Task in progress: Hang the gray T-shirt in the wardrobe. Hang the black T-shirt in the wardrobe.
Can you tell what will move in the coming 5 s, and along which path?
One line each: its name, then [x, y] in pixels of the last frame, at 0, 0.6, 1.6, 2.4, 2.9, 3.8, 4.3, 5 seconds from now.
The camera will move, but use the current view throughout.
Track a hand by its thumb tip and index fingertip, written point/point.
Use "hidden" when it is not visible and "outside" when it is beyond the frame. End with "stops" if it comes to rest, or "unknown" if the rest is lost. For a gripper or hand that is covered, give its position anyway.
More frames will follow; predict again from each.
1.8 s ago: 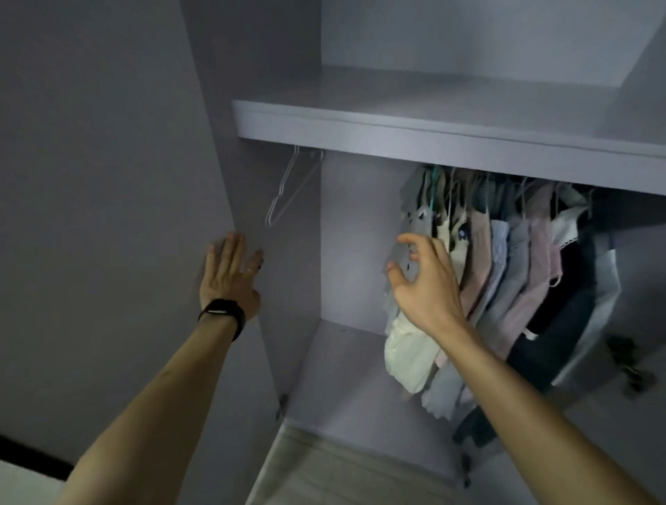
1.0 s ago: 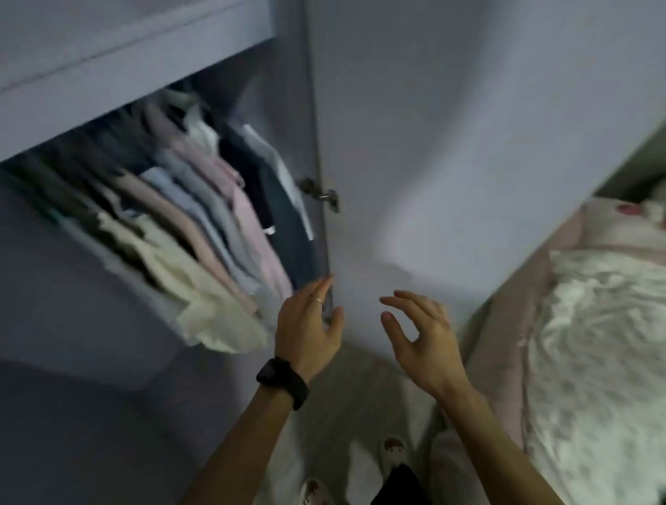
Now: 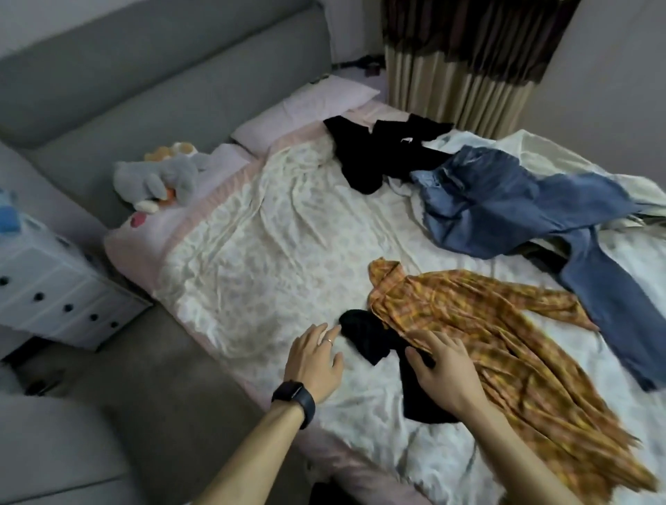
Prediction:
black T-shirt: [401, 359] [422, 363] [369, 344] [340, 282] [171, 477] outside hidden hidden
left hand: [339, 349]/[337, 321] [314, 327]/[322, 301] [352, 338]/[358, 326] [242, 219]/[228, 211] outside unknown
right hand: [407, 349]/[407, 334] [353, 324]/[361, 301] [389, 317]/[381, 308] [392, 210]/[404, 182] [256, 329]/[242, 319] outside unknown

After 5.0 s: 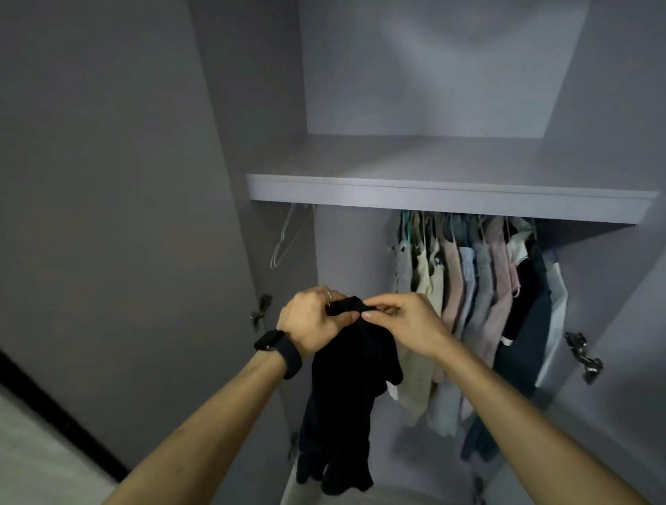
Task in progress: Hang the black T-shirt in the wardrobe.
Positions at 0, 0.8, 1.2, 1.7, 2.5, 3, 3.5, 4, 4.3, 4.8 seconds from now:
black T-shirt: [346, 390] [244, 332] [236, 329] [240, 336] [242, 338] [245, 340] [354, 410] [349, 407] [347, 421] [363, 404]
white wire hanger: [290, 235] [290, 235] [291, 221] [291, 219] [298, 222] [316, 253] [353, 323] [372, 362] [385, 378] [388, 390]
left hand: [357, 309]/[349, 303] [218, 286]/[220, 278] [210, 275]/[210, 265] [218, 279]/[216, 266] [224, 281]/[222, 265] [226, 294]/[222, 284] [335, 366]/[335, 354] [320, 378]/[340, 369] [337, 392]/[354, 384] [357, 360]/[355, 356]
right hand: [364, 316]/[360, 305] [302, 265]/[305, 258] [274, 247]/[282, 253] [269, 252]/[278, 249] [295, 232]/[299, 242] [339, 266]/[343, 292] [422, 341]/[455, 374] [405, 379]/[404, 387] [388, 329]/[379, 346] [354, 346]/[361, 373]

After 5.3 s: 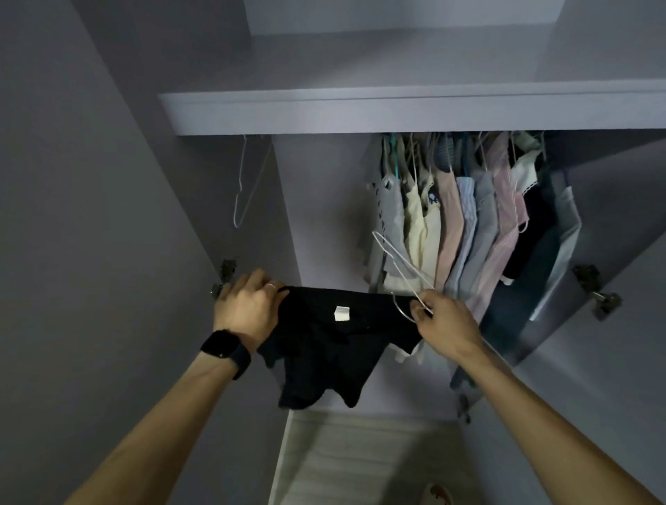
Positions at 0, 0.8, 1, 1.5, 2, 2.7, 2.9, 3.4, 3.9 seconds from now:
black T-shirt: [333, 344] [353, 296] [368, 290] [315, 296] [343, 286] [300, 265] [301, 280] [337, 264] [383, 304]
white wire hanger: [421, 292] [468, 124] [385, 186] [348, 207] [353, 220] [338, 203] [347, 221] [393, 198] [371, 219]
left hand: [278, 295]/[274, 295] [360, 201]/[364, 204] [355, 175]/[363, 181] [322, 169]/[323, 182] [245, 182]/[252, 188] [274, 99]/[282, 114] [216, 160]/[220, 162] [253, 174]/[256, 177] [315, 203]/[316, 199]
right hand: [417, 304]/[417, 312] [508, 161]/[501, 162] [440, 186]/[435, 199] [371, 226]/[375, 233] [385, 208]/[400, 231] [364, 221]/[362, 232] [368, 210]/[383, 231] [386, 184]/[408, 197] [367, 189]/[390, 210]

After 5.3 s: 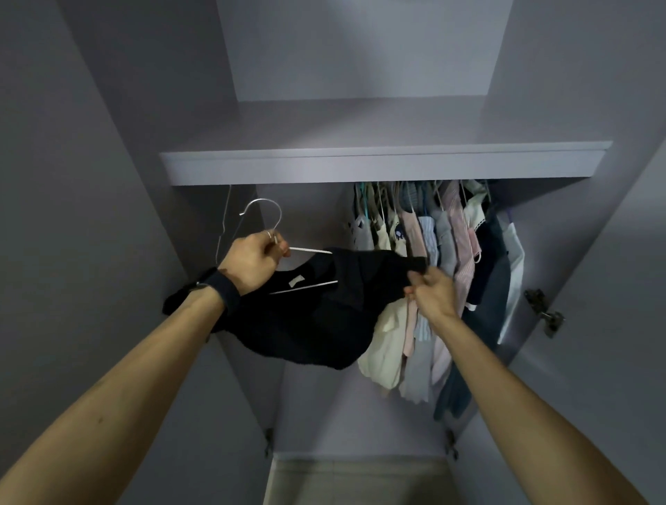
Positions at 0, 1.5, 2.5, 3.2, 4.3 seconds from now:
black T-shirt: [312, 318] [326, 351] [369, 339] [311, 360] [328, 361]
white wire hanger: [281, 262] [334, 301] [396, 291] [348, 295] [315, 293]
left hand: [282, 243]/[285, 255] [326, 283]/[328, 281] [247, 312]/[250, 341] [344, 281]/[345, 287] [306, 274]/[309, 267]
right hand: [411, 275]/[409, 278] [329, 290]/[348, 294] [395, 265]/[406, 288] [377, 287]/[376, 279] [356, 303]/[359, 296]

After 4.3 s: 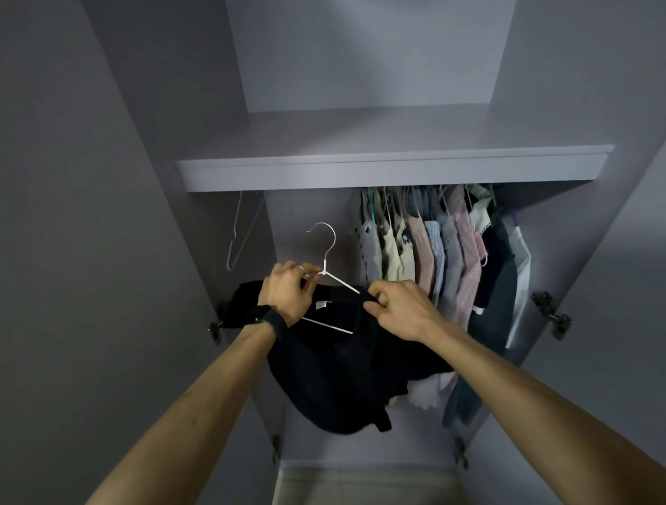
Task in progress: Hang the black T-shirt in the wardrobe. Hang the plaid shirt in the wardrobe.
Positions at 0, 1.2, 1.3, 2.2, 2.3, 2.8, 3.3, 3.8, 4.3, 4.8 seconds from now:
black T-shirt: [338, 359] [331, 276] [331, 265] [354, 247] stops
white wire hanger: [326, 292] [341, 227] [341, 217] [355, 195] [355, 195] [355, 195] hidden hidden hidden hidden
left hand: [316, 274]/[319, 268] [269, 188]/[258, 155] [268, 189]/[258, 156] [284, 197]/[261, 155] [297, 216]/[283, 171] [423, 365]/[426, 331] [576, 446]/[596, 425] unknown
right hand: [366, 301]/[369, 295] [346, 235]/[351, 241] [347, 224]/[351, 228] [367, 238]/[373, 227] [399, 245]/[398, 232] [491, 374]/[489, 360] outside unknown

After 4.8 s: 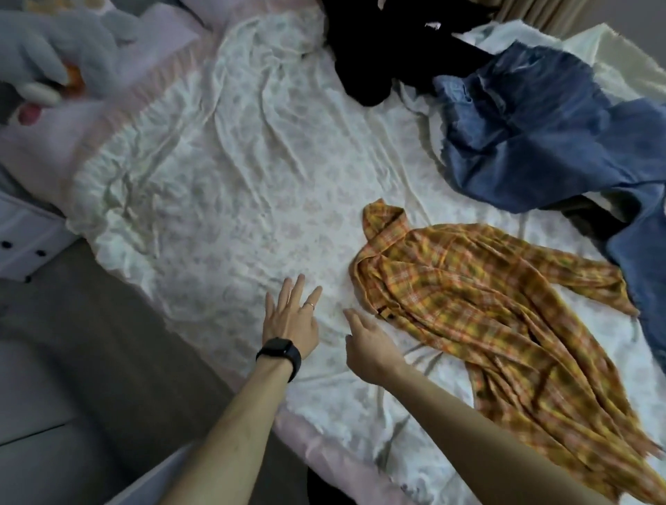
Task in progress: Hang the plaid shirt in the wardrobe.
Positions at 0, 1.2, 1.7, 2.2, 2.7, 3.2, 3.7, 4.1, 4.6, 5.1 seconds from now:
orange plaid shirt: [505, 318] [510, 342] [604, 415] [645, 417] [598, 331] hidden hidden hidden hidden hidden
left hand: [310, 314]/[318, 281] [423, 279]/[427, 231] [656, 430]/[613, 393] [565, 361]/[546, 341] unknown
right hand: [351, 334]/[347, 304] [547, 337]/[523, 305] outside unknown

